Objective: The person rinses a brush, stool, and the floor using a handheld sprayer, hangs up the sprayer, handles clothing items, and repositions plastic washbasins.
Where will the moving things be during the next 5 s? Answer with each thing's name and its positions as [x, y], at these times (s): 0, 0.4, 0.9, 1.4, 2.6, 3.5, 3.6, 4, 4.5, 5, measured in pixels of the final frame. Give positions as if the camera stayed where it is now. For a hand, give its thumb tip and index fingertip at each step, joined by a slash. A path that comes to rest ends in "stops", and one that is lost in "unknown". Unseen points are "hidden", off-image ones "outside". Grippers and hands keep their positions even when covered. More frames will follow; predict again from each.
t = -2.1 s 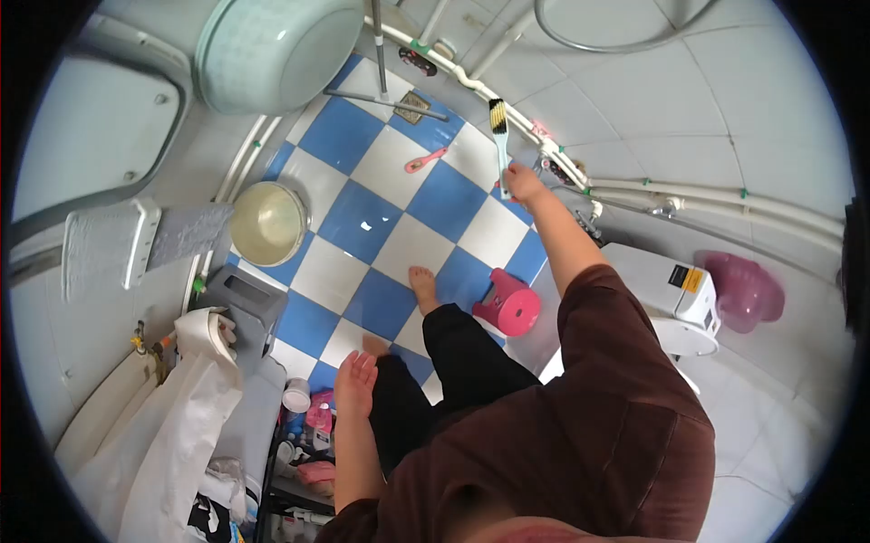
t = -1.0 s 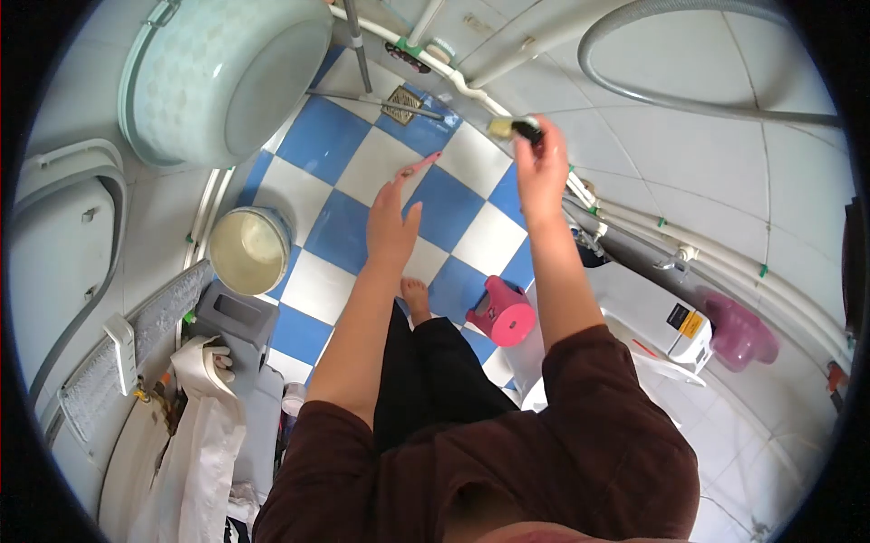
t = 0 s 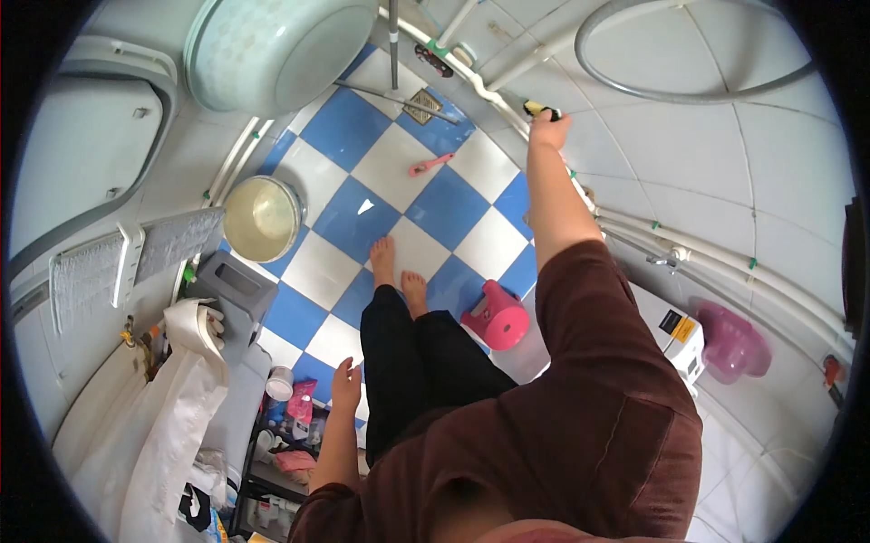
long-handled scrub brush: [541, 111] [502, 65] [466, 44] stops
black clothes with white lettering: [194, 508] [194, 508] [194, 508] [194, 508] [179, 515] [212, 519] [215, 526] outside [242, 542] outside
left hand: [358, 368]/[350, 358] [361, 363]/[354, 354] [368, 384]/[362, 375] [385, 449]/[380, 447] [305, 535]/[303, 531] [233, 531]/[220, 527] [237, 535]/[223, 532] [232, 540]/[227, 531] outside/[255, 532] [280, 541]/[260, 528]
right hand: [545, 110]/[556, 115] [506, 63]/[510, 53] [474, 168]/[475, 149] [465, 326]/[463, 310] [169, 510]/[163, 504] [194, 507]/[192, 488] [189, 513]/[184, 496] outside [239, 542]/[228, 536] outside/[250, 534]

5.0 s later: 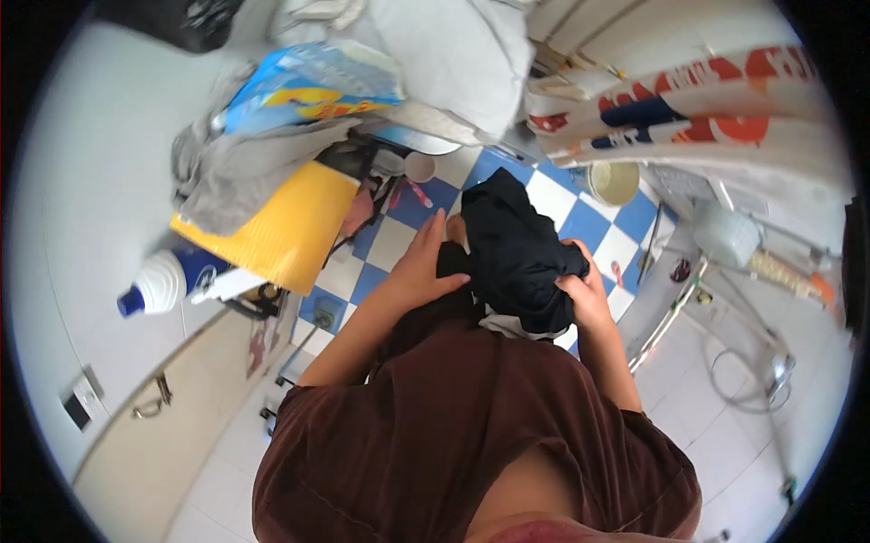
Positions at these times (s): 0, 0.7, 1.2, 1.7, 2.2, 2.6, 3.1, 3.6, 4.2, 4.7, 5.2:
black clothes with white lettering: [519, 255] [495, 321] [530, 370] [588, 330] [615, 272] [575, 254] [579, 237] stops
pale gray plastic washbasin: [726, 233] [726, 233] [726, 233] [726, 233] [726, 233] [726, 233] [732, 233] [729, 239] [738, 273] [746, 279] [748, 286]
left hand: [463, 268]/[445, 219] [522, 352]/[529, 333] [563, 412]/[573, 405] [649, 370]/[658, 350] [688, 296]/[690, 289] [656, 267]/[650, 254] [730, 216]/[721, 195] [724, 203]/[716, 195] [730, 218]/[719, 221] [741, 236]/[733, 236] [750, 229]/[741, 226]
right hand: [559, 280]/[557, 246] [574, 359]/[568, 342] [586, 436]/[580, 420] [656, 389]/[652, 375] [700, 320]/[688, 308] [671, 293]/[655, 292] [740, 270]/[733, 268] [738, 275]/[736, 278] [765, 304]/[763, 304] [741, 342]/[738, 328] [746, 342]/[743, 331]

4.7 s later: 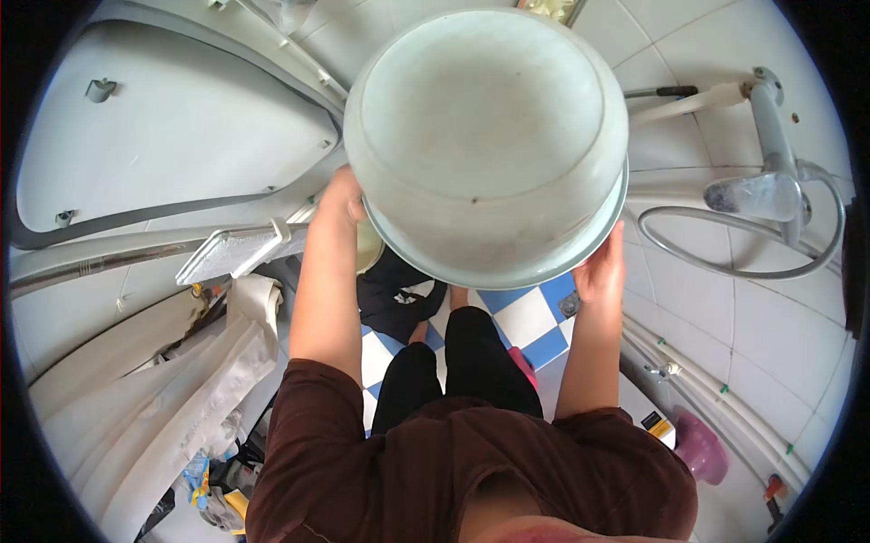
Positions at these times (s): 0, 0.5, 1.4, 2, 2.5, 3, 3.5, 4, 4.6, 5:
pale gray plastic washbasin: [487, 147] [518, 132] [525, 110] [531, 126] [537, 140] [562, 259] [505, 342] [539, 313] stops
left hand: [379, 155]/[390, 159] [388, 106]/[398, 112] [403, 70]/[411, 78] [365, 116]/[350, 126] [375, 129]/[374, 137] [357, 123]/[355, 138] [397, 415]/[383, 410] [489, 375]/[483, 371] [443, 430]/[438, 427] [400, 472]/[395, 468]
right hand: [620, 220]/[592, 203] [639, 189]/[617, 175] [677, 153]/[647, 127] unknown

